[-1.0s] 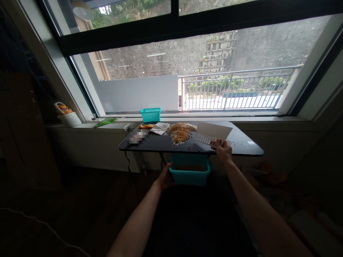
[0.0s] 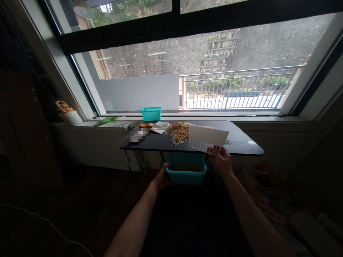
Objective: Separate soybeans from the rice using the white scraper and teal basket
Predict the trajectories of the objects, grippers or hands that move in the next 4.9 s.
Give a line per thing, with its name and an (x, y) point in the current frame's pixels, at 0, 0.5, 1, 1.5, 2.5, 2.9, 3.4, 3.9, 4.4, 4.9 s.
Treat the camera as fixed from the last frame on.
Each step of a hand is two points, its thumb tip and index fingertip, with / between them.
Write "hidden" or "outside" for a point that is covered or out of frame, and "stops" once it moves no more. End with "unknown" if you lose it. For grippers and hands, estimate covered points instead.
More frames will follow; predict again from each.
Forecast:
white slotted scraper: (207, 138) (195, 137) (192, 132) (188, 131) (185, 132) (185, 132) (184, 132) (184, 132) (173, 135) (186, 129)
teal plastic basket: (186, 170) (185, 169) (184, 169) (184, 169) (183, 169) (178, 168) (178, 168) (179, 168) (171, 167) (179, 167)
left hand: (168, 162)/(176, 165) (167, 163)/(174, 165) (166, 162)/(173, 165) (166, 163)/(174, 166) (166, 163)/(174, 166) (161, 162)/(168, 166) (161, 162)/(168, 166) (161, 162)/(167, 166) (155, 161)/(162, 164) (162, 159)/(169, 163)
right hand: (214, 145)/(214, 147) (202, 140)/(203, 142) (199, 134)/(199, 137) (194, 133)/(195, 136) (193, 134)/(194, 136) (191, 134)/(192, 136) (190, 135)/(192, 136) (191, 135)/(191, 136) (181, 137)/(182, 137) (193, 133)/(194, 134)

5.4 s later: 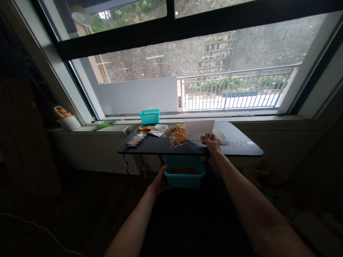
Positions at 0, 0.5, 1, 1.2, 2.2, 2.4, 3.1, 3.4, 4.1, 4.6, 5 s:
white slotted scraper: (199, 131) (198, 131) (197, 133) (201, 134) (200, 133) (197, 132) (194, 133) (191, 135) (190, 138) (200, 130) (196, 133)
right hand: (204, 133)/(206, 135) (202, 133)/(204, 134) (202, 136)/(204, 136) (206, 138)/(208, 138) (204, 137)/(205, 137) (202, 136)/(203, 137) (201, 138)/(202, 138) (199, 139)/(200, 140) (199, 143)/(200, 144) (203, 131)/(205, 133) (201, 135)/(202, 136)

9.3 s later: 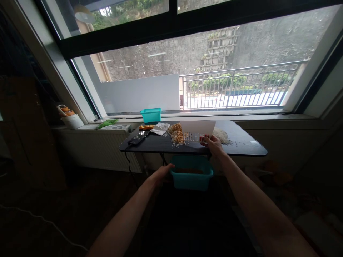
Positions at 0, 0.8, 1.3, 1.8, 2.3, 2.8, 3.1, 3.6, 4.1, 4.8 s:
teal plastic basket: hidden (192, 173) (192, 173) (194, 172) (195, 174) (195, 179) (185, 171) stops

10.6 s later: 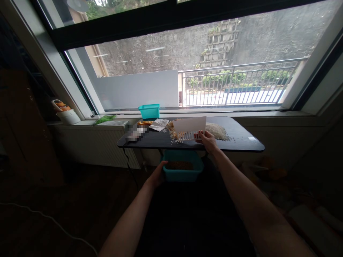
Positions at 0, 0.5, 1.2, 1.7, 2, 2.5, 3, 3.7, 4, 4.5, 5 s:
white slotted scraper: (190, 128) (188, 129) (191, 126) (189, 127) (189, 128) (176, 127) (166, 131) (189, 128) (186, 130) (190, 125) (189, 126)
teal plastic basket: (182, 166) (182, 166) (183, 166) (183, 166) (182, 165) (177, 164) (173, 164) (183, 167) stops
left hand: (168, 161)/(173, 162) (168, 161)/(173, 162) (167, 161)/(173, 162) (167, 161)/(173, 162) (167, 161)/(172, 161) (162, 159)/(167, 162) (158, 159)/(164, 162) (167, 162)/(172, 163) stops
right hand: (198, 131)/(199, 133) (197, 132)/(197, 134) (198, 128)/(198, 131) (196, 129)/(196, 132) (196, 130)/(197, 133) (185, 128)/(185, 130) (175, 131)/(176, 133) (197, 131)/(198, 134) (196, 133)/(196, 134) (198, 128)/(198, 131) (196, 128)/(198, 131)

